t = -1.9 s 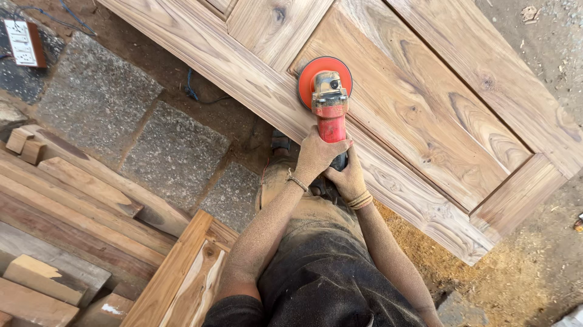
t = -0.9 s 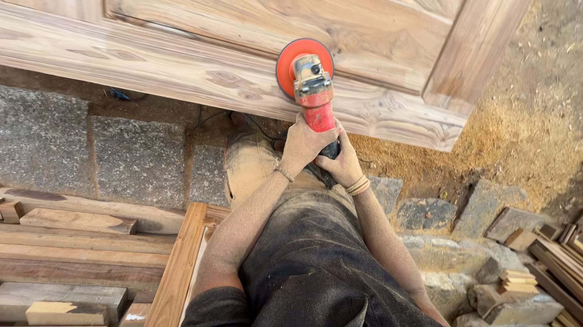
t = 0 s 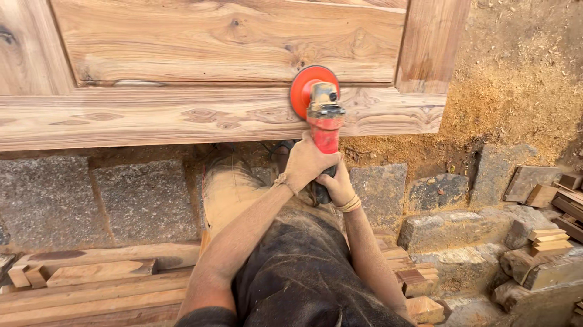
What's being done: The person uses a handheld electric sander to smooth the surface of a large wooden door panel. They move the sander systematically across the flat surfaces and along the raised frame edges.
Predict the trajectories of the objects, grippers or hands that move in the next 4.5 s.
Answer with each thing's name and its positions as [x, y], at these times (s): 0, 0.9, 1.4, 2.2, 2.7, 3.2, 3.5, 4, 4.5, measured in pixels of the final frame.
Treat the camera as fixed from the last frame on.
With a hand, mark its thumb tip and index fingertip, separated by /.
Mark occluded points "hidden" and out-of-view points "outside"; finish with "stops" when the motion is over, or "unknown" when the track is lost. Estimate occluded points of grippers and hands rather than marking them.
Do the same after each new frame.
red electric disc sander: [323, 118] [73, 121] [123, 76] [124, 88] [208, 87] [318, 87] [399, 98] [330, 91] [124, 79]
left hand: [339, 155]/[312, 141] [127, 145]/[112, 137] [169, 114]/[155, 108] [165, 120]/[149, 116] [242, 124]/[217, 114] [339, 127]/[314, 110] [405, 136]/[381, 123] [341, 128]/[317, 112] [167, 105]/[148, 98]
right hand: [318, 175]/[324, 155] [132, 180]/[129, 132] [143, 151]/[154, 98] [152, 155]/[160, 108] [219, 153]/[236, 107] [313, 148]/[330, 113] [376, 148]/[395, 125] [315, 144]/[328, 120] [167, 137]/[168, 89]

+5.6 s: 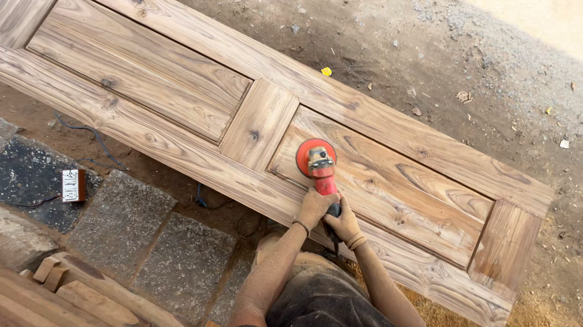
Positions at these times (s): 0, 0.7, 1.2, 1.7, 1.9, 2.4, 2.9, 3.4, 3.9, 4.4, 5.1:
red electric disc sander: [322, 172] [330, 173] [418, 215] [491, 263] [480, 259] [370, 197] [342, 175] [446, 237] [513, 289] [496, 279] [497, 303]
left hand: [340, 194]/[320, 191] [348, 198]/[340, 193] [431, 248]/[418, 241] [493, 298]/[463, 276] [483, 295]/[458, 278] [385, 228]/[364, 215] [361, 200]/[354, 196] [462, 272]/[444, 262] [519, 321]/[495, 306] [510, 314]/[488, 298] outside/[496, 317]
right hand: [323, 214]/[334, 192] [329, 219]/[345, 189] [408, 262]/[427, 237] [467, 296]/[477, 286] [457, 297]/[467, 283] [363, 244]/[379, 219] [346, 221]/[359, 189] [437, 286]/[453, 259] [494, 326]/[506, 312] [481, 321]/[490, 301] outside/[501, 326]

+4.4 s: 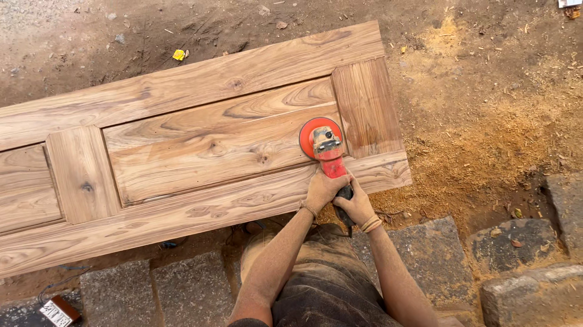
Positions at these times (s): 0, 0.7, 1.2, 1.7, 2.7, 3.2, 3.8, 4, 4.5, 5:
red electric disc sander: [329, 153] [339, 173] [335, 100] [341, 126] [302, 154] [279, 139] [319, 107] [320, 105] [322, 105] [325, 118]
left hand: [349, 176]/[337, 173] [360, 197]/[347, 185] [357, 124]/[336, 123] [362, 152]/[344, 148] [317, 183]/[304, 175] [299, 166]/[284, 162] [340, 131]/[328, 130] [339, 130]/[325, 130] [343, 129]/[326, 129] [345, 144]/[327, 142]
right hand: [333, 200]/[343, 173] [343, 220]/[356, 189] [336, 142]/[343, 124] [343, 171]/[352, 153] [299, 201]/[308, 182] [283, 190]/[294, 165] [323, 153]/[332, 138] [323, 153]/[332, 137] [326, 150]/[334, 138] [328, 164]/[337, 148]

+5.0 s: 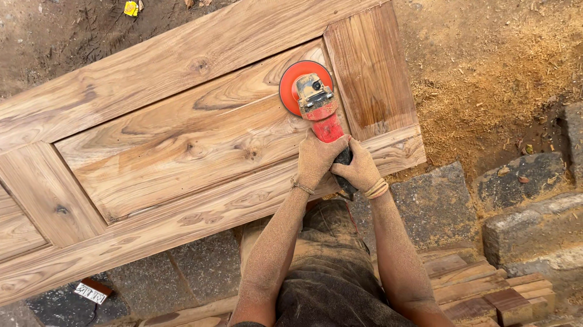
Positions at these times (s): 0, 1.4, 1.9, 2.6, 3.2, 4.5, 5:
red electric disc sander: [319, 106] [320, 118] [329, 81] [346, 163] [189, 182] [311, 118] [307, 113]
left hand: [347, 138]/[325, 133] [350, 148]/[328, 141] [359, 112]/[335, 103] [363, 198]/[343, 180] [216, 202]/[210, 195] [341, 149]/[324, 142] [329, 147]/[307, 139]
right hand: [330, 166]/[338, 141] [335, 177]/[347, 149] [335, 141]/[344, 124] [340, 215]/[352, 197] [216, 228]/[219, 202] [327, 173]/[340, 146] [308, 169]/[323, 147]

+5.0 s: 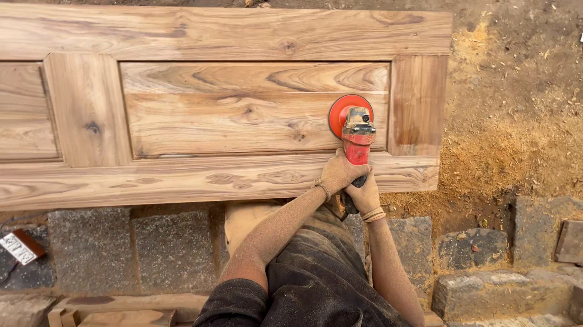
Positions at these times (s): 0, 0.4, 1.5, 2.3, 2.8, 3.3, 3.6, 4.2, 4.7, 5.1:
red electric disc sander: [357, 136] [270, 135] [151, 110] [142, 96] [166, 96] [207, 94] [237, 93] [290, 92] [346, 90] [396, 104]
left hand: [369, 169]/[343, 157] [284, 165]/[265, 159] [174, 126]/[175, 129] [171, 115]/[170, 119] [193, 115]/[191, 113] [234, 116]/[230, 114] [266, 118]/[255, 115] [317, 119]/[298, 119] [367, 119]/[345, 115] [407, 137]/[381, 129]
right hand: [343, 181]/[356, 168] [266, 184]/[284, 165] [173, 154]/[178, 119] [156, 145]/[165, 109] [185, 146]/[195, 108] [218, 144]/[229, 108] [246, 142]/[257, 109] [296, 141]/[310, 107] [344, 139]/[362, 116] [378, 144]/[390, 131]

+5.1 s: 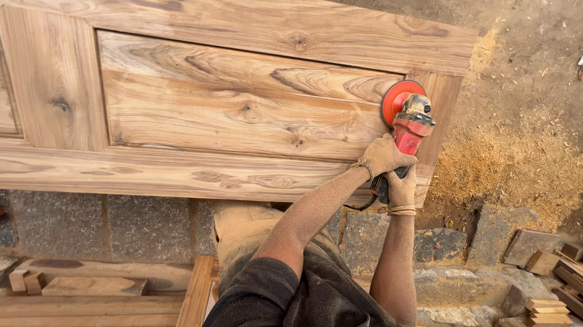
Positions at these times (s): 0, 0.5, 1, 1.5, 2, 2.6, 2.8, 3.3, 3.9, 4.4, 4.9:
red electric disc sander: [411, 125] [297, 102] [153, 96] [201, 102] [313, 117] [378, 141] [316, 127] [133, 102] [166, 140] [149, 124] [159, 155]
left hand: [415, 161]/[389, 143] [314, 143]/[296, 129] [185, 123]/[180, 124] [235, 130]/[226, 127] [338, 152]/[321, 139] [382, 178]/[361, 157] [327, 167]/[311, 148] [168, 130]/[161, 125] [192, 168]/[180, 159] [181, 154]/[174, 146] [191, 177]/[181, 172]
right hand: [385, 165]/[399, 153] [288, 157]/[300, 143] [176, 152]/[186, 122] [224, 159]/[234, 127] [319, 173]/[334, 145] [351, 182]/[366, 172] [300, 178]/[314, 163] [167, 158]/[178, 125] [192, 191]/[208, 166] [174, 181]/[186, 152] [198, 202]/[204, 171]

